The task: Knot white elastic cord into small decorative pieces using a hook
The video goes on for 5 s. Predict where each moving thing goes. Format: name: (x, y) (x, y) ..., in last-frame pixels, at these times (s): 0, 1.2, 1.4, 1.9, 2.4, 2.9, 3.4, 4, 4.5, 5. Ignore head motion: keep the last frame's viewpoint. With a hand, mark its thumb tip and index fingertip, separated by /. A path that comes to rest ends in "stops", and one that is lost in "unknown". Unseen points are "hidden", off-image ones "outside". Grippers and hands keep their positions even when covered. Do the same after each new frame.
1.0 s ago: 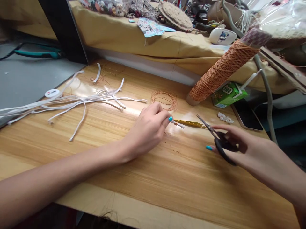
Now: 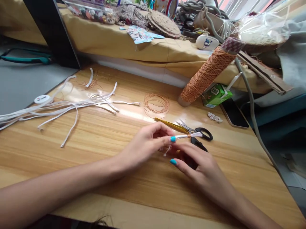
black-handled scissors: (195, 134) (195, 134) (195, 134) (195, 134) (195, 134) (177, 118) (181, 119) stops
gold tweezers: (171, 125) (171, 125) (171, 125) (171, 125) (171, 125) (188, 154) (207, 130) (176, 144) (180, 142) (173, 144)
white cord piece tied with copper wire: (188, 135) (182, 137) (182, 136) (186, 140) (180, 103) (166, 102) (170, 108) (174, 112) (174, 114) (176, 116)
left hand: (175, 137)/(174, 138) (166, 139)/(164, 147) (169, 141)/(165, 147) (172, 163)/(171, 164) (169, 120)/(170, 123) (167, 120)/(165, 125) (167, 128)/(167, 130) (167, 131)/(168, 135) (166, 133)/(166, 138) (166, 134)/(167, 138)
right hand: (173, 157)/(166, 148) (203, 131)/(215, 151) (203, 130)/(214, 149) (202, 128)/(204, 137) (182, 133)/(185, 113) (177, 136)/(180, 138) (208, 132)/(207, 114) (184, 146)/(178, 141) (188, 145)/(177, 139) (189, 148)/(175, 144)

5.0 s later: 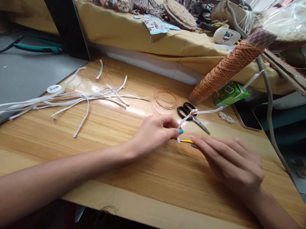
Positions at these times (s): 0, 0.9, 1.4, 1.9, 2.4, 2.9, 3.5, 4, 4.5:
gold tweezers: (191, 142) (191, 148) (197, 149) (200, 145) (195, 144) (195, 143) (192, 143) (194, 145) (196, 147)
white cord piece tied with copper wire: (191, 114) (195, 120) (205, 126) (190, 113) (187, 112) (187, 113) (188, 114) (192, 118) (202, 121)
left hand: (179, 132)/(180, 136) (181, 138)/(183, 138) (181, 142)/(187, 140) (181, 133)/(182, 136) (179, 134)/(181, 136) (179, 135)/(181, 137) (180, 135)/(181, 138) (181, 137)/(182, 140) (187, 139)/(188, 140)
right hand: (203, 148)/(189, 142) (198, 145)/(189, 151) (196, 145)/(194, 158) (202, 145)/(196, 143) (200, 148)/(196, 143) (201, 147)/(197, 142) (202, 148)/(193, 144) (201, 146)/(196, 146) (207, 144)/(197, 147)

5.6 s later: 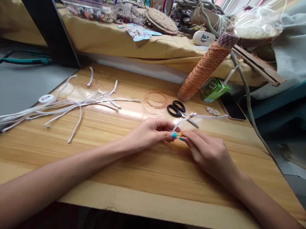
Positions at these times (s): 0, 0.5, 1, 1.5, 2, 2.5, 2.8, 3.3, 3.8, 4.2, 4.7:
gold tweezers: (181, 135) (180, 137) (176, 143) (176, 146) (176, 145) (176, 145) (176, 145) (176, 143) (171, 146) (170, 143) (176, 143)
white cord piece tied with copper wire: (190, 116) (182, 116) (171, 126) (170, 131) (166, 126) (171, 126) (169, 132) (165, 126) stops
left hand: (177, 135)/(181, 133) (174, 130)/(177, 133) (172, 127)/(173, 115) (170, 127)/(179, 124) (169, 121)/(167, 124) (168, 121)/(174, 119) (171, 124)/(177, 124) (166, 115)/(166, 116) (165, 115)/(165, 116) (164, 113)/(164, 114) (165, 117)/(165, 117)
right hand: (185, 138)/(181, 137) (188, 139)/(179, 137) (183, 141)/(176, 143) (184, 143)/(178, 146) (182, 145)/(179, 146) (184, 144)/(177, 145) (183, 144)/(178, 145) (182, 144)/(179, 145) (179, 148)/(170, 145) (179, 148)/(171, 142) (182, 145)/(174, 139)

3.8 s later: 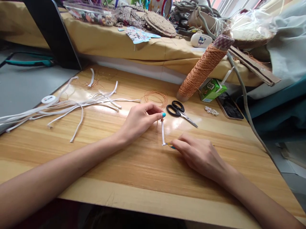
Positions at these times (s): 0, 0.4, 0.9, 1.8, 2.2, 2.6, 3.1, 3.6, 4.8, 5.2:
gold tweezers: (170, 144) (170, 142) (175, 142) (171, 137) (171, 136) (170, 135) (173, 132) (171, 131) stops
right hand: (178, 147)/(170, 143) (178, 147)/(171, 141) (181, 144)/(174, 138) (177, 143)/(170, 139) (180, 140)/(172, 137) (177, 141)/(170, 136) (179, 132)/(170, 130) (177, 132)/(170, 130) (175, 133)/(170, 129) (178, 131)/(172, 129)

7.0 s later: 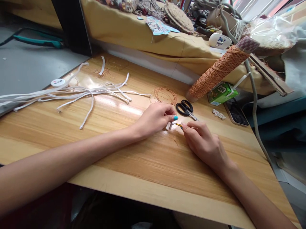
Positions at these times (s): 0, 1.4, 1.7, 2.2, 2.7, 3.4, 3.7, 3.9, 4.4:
gold tweezers: (180, 125) (177, 128) (180, 128) (183, 127) (187, 130) (191, 129) (190, 130) (186, 131) (183, 133)
white cord piece tied with copper wire: (170, 125) (170, 128) (170, 127) (174, 126) (181, 130) (183, 129) (178, 130) (176, 130) (176, 132)
left hand: (172, 117)/(174, 120) (171, 119)/(172, 122) (172, 119)/(172, 122) (178, 119)/(179, 117) (182, 127)/(187, 127) (185, 119)/(181, 121) (178, 124)/(176, 130) (176, 123)/(172, 130) (177, 123)/(173, 130)
right hand: (187, 132)/(180, 128) (183, 133)/(179, 128) (183, 132)/(180, 126) (186, 131)/(183, 128) (193, 131)/(186, 128) (198, 131)/(190, 128) (198, 132)/(190, 128) (193, 133)/(187, 128) (190, 134)/(182, 130)

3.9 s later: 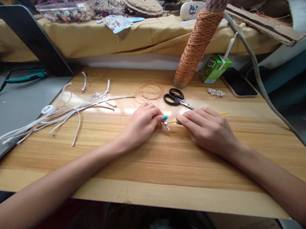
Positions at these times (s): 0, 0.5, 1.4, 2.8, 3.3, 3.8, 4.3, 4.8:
gold tweezers: (176, 122) (174, 125) (174, 123) (183, 120) (197, 120) (195, 120) (194, 123) (192, 122)
white cord piece tied with copper wire: (165, 124) (165, 126) (166, 127) (178, 125) (173, 117) (174, 121) (174, 124) (174, 121)
left hand: (163, 116)/(162, 125) (164, 116)/(162, 125) (166, 117)/(162, 123) (174, 123)/(173, 126) (173, 119)/(167, 127) (170, 120)/(175, 121) (170, 121)/(171, 126) (168, 119)/(172, 110)
right hand: (183, 122)/(177, 119) (180, 124)/(173, 122) (182, 121)/(172, 121) (188, 120)/(183, 124) (176, 127)/(174, 117) (178, 122)/(178, 130) (178, 124)/(176, 132) (179, 124)/(176, 128)

